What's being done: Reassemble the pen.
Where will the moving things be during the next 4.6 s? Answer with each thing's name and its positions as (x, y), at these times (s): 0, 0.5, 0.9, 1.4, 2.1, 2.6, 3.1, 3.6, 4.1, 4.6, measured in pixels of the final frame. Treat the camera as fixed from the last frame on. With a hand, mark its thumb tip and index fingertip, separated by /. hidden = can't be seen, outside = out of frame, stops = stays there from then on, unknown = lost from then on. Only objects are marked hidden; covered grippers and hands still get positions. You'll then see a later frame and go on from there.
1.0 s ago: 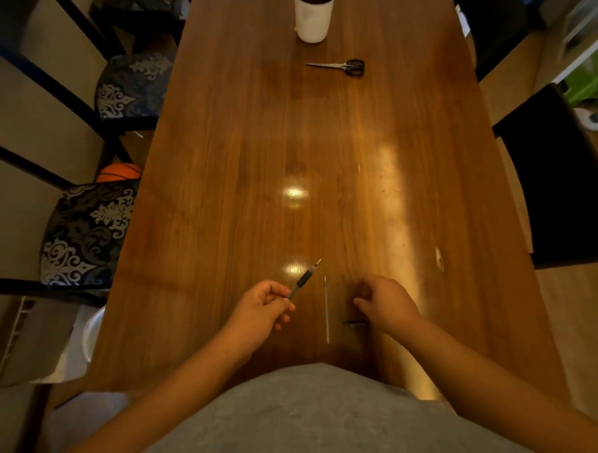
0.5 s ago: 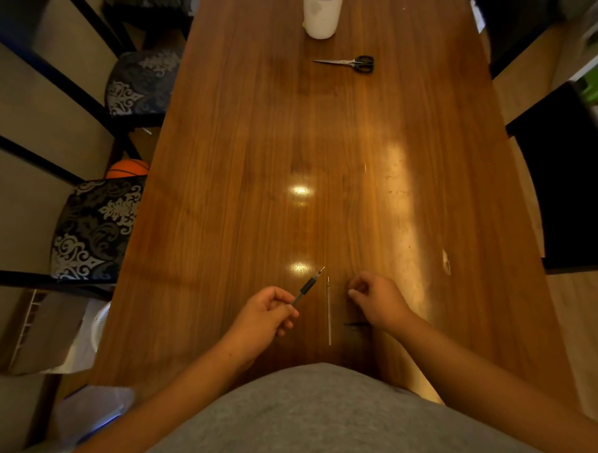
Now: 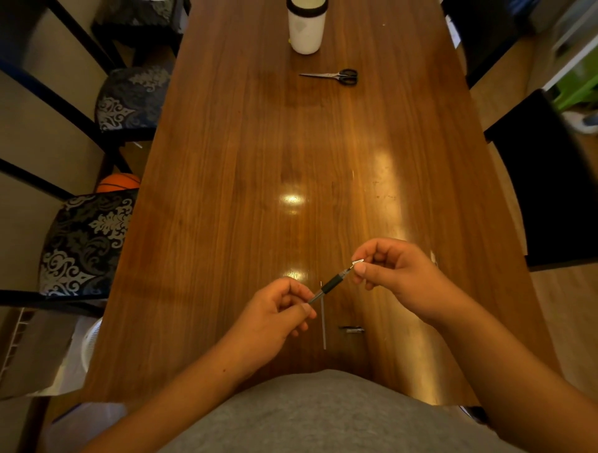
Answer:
pen body with black grip: (318, 295) (320, 302) (321, 298) (324, 298) (324, 306) (324, 304) (329, 306) (323, 296) (293, 313) (295, 314)
silver pen tip cone: (358, 262) (361, 269) (367, 259) (372, 259) (373, 269) (371, 266) (377, 269) (339, 281) (317, 287) (318, 288)
pen cap with black clip: (352, 330) (352, 330) (352, 330) (352, 330) (352, 330) (352, 330) (352, 330) (352, 330) (352, 330) (350, 309)
left hand: (307, 307)/(313, 300) (309, 307)/(319, 303) (309, 303)/(323, 298) (314, 304)/(325, 299) (313, 308)/(328, 304) (314, 306)/(329, 303) (321, 315)/(328, 307) (319, 305)/(332, 294) (285, 321)/(294, 315) (288, 320)/(296, 313)
right hand: (354, 268)/(350, 265) (358, 275)/(350, 269) (358, 261)/(349, 262) (362, 262)/(358, 266) (365, 274)/(351, 263) (365, 272)/(353, 267) (364, 267)/(365, 279) (346, 260)/(344, 269) (354, 333)/(355, 317) (351, 315)/(351, 316)

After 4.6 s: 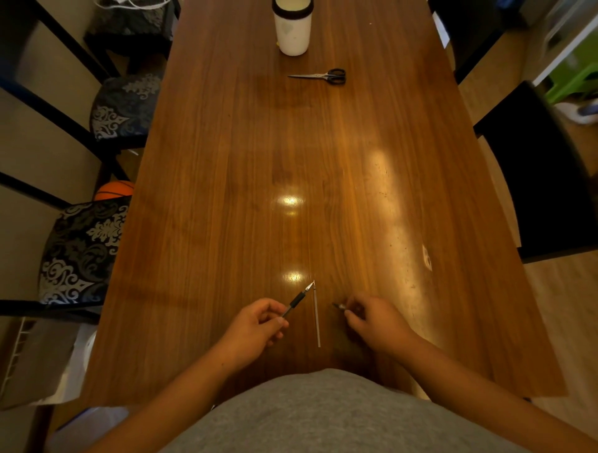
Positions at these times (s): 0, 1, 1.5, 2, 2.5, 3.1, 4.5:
pen body with black grip: (287, 313) (302, 303) (309, 298) (314, 285) (316, 288) (311, 297) (291, 313)
silver pen tip cone: (309, 286) (336, 282) hidden hidden hidden hidden hidden
pen cap with black clip: (342, 306) (349, 275) (345, 273) (347, 252) (343, 243) (322, 262) (298, 286)
left hand: (280, 319)/(288, 312) (295, 308)/(307, 298) (302, 304)/(315, 295) (307, 293)/(316, 285) (313, 296)/(328, 290) (312, 303)/(311, 302) (294, 318)/(285, 329)
right hand: (344, 312)/(344, 313) (350, 270)/(345, 271) (342, 268)/(339, 270) (344, 248)/(350, 239) (347, 238)/(343, 222) (319, 261)/(319, 242) (367, 327)/(365, 297)

